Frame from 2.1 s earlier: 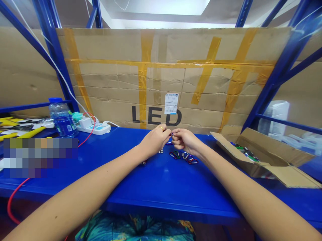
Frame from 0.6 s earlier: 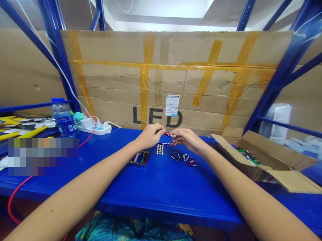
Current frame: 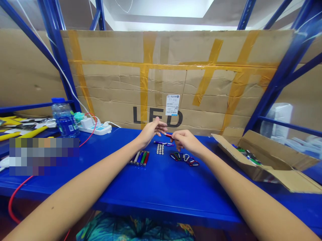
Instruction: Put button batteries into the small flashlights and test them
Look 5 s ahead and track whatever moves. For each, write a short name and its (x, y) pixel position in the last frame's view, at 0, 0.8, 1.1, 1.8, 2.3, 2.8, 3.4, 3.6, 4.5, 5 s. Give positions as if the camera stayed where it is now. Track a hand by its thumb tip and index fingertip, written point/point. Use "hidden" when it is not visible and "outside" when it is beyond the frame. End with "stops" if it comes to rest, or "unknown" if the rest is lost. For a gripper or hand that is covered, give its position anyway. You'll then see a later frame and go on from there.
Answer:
left hand: (160, 117)/(167, 127) (153, 114)/(165, 126) (153, 113)/(165, 125) (156, 115)/(166, 121) (157, 117)/(167, 122) (158, 117)/(167, 124) (156, 116)/(166, 126) (155, 115)/(166, 126) (155, 115)/(166, 126) (165, 134)/(164, 135)

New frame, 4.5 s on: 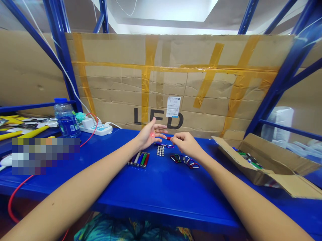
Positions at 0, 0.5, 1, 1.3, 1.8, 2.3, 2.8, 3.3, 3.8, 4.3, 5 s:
red mini flashlight with carabiner: (169, 139) (168, 139) (163, 136) (163, 138) (162, 140) stops
left hand: (156, 117)/(167, 128) (166, 136)/(165, 137) (159, 135)/(159, 135) (158, 137)/(159, 137) (157, 138)/(159, 137) (156, 141)/(158, 140) (157, 142)/(160, 142) (159, 144)/(161, 142) (160, 141)/(161, 142) stops
right hand: (171, 138)/(175, 146) (170, 141)/(170, 142) (171, 137)/(167, 136) (171, 139)/(166, 139) (172, 140)/(167, 140) (174, 143)/(166, 142) stops

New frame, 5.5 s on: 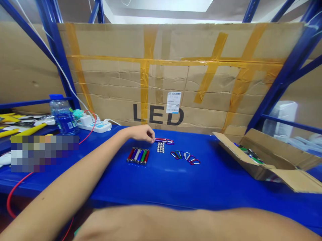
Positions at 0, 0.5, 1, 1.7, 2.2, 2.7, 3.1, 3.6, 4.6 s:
red mini flashlight body: (146, 156) (146, 156) (147, 159) (169, 146) (177, 141) (176, 143) stops
left hand: (153, 142)/(154, 143) (149, 149)/(150, 150) (150, 150)/(151, 150) (156, 145)/(159, 147) (159, 147)/(160, 151) unknown

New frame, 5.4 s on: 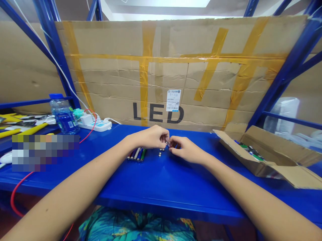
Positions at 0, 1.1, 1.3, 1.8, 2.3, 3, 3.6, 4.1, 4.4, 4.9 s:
red mini flashlight body: (171, 145) (173, 140) (173, 141) (173, 141) (174, 137) (174, 139) (173, 140) (173, 137) (168, 131) (151, 122)
silver button battery: (160, 153) (160, 153) (160, 152) (162, 148) (172, 136) hidden hidden hidden hidden hidden
silver button battery: (159, 156) (159, 156) (159, 156) (159, 156) (159, 156) (162, 157) (169, 139) (172, 136) hidden hidden
left hand: (163, 145)/(166, 144) (157, 151)/(162, 154) (157, 152)/(160, 155) (158, 155)/(159, 152) (171, 137)/(173, 139) (160, 154)/(162, 156) (166, 140)/(168, 142) (172, 138)/(173, 139) (169, 130)/(169, 131) (154, 114)/(153, 116)
right hand: (172, 149)/(169, 148) (176, 143)/(171, 142) (175, 145)/(170, 143) (174, 145)/(171, 143) (173, 142)/(172, 141) (175, 142)/(173, 140) (173, 144)/(172, 142) (171, 141)/(172, 139) (165, 133)/(168, 133) (150, 146)/(151, 146)

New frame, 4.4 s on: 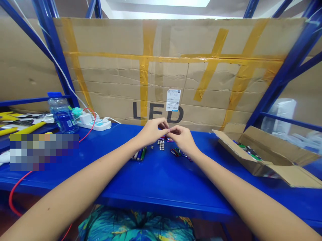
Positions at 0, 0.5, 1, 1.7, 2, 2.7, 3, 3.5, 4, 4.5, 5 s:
red mini flashlight body: (168, 131) (151, 121) (150, 120) (164, 127) (165, 129) (165, 131) (166, 129) (167, 130) (168, 129) (166, 131) (166, 132)
flashlight end cap: hidden (148, 147) (155, 138) (169, 127) (169, 128) (170, 130) (171, 129) (171, 129) (172, 129) (171, 131) (171, 132)
left hand: (169, 130)/(168, 131) (154, 114)/(153, 115) (152, 112)/(153, 115) (168, 129)/(168, 126) (167, 129)/(168, 134) (169, 131)/(168, 132) (169, 130)/(170, 129) (168, 127)/(169, 133) (169, 129)/(170, 131) (168, 132)/(168, 134) (168, 133)/(168, 133)
right hand: (165, 133)/(168, 133) (150, 145)/(151, 146) (157, 143)/(157, 144) (171, 127)/(172, 125) (172, 128)/(171, 128) (172, 130)/(173, 127) (171, 127)/(174, 124) (172, 128)/(174, 124) (171, 129)/(174, 125) (170, 131)/(173, 126) (170, 132)/(173, 127)

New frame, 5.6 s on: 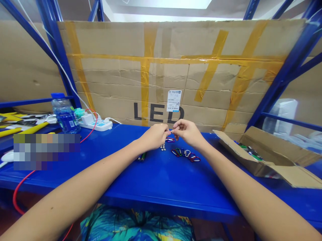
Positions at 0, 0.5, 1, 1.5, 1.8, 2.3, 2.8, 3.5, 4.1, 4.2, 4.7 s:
red mini flashlight body: (168, 132) (169, 130) (168, 131) (170, 129) (169, 129) (169, 129) (170, 129) (162, 123) (163, 126) stops
flashlight end cap: (172, 132) (172, 130) (171, 131) (173, 130) (172, 129) (173, 129) (173, 129) (164, 123) (166, 125) (166, 126) (168, 128)
red carabiner clip: (174, 152) (174, 152) (174, 152) (174, 152) (174, 152) (174, 152) (174, 152) (171, 152) (169, 151) (170, 142) (172, 130)
left hand: (169, 132)/(167, 135) (169, 127)/(169, 133) (169, 131)/(169, 135) (169, 131)/(171, 130) (169, 129)/(169, 133) (171, 129)/(171, 131) (171, 130)/(168, 132) (163, 125)/(162, 126) (164, 128)/(165, 128) (165, 129)/(166, 128) (171, 130)/(165, 134)
right hand: (170, 131)/(175, 128) (171, 132)/(177, 128) (170, 132)/(176, 129) (172, 129)/(177, 126) (170, 129)/(177, 126) (171, 128)/(178, 125) (173, 128)/(181, 126) (171, 147)/(170, 150) (171, 151)/(172, 153) (171, 144)/(173, 146) (172, 129)/(177, 130)

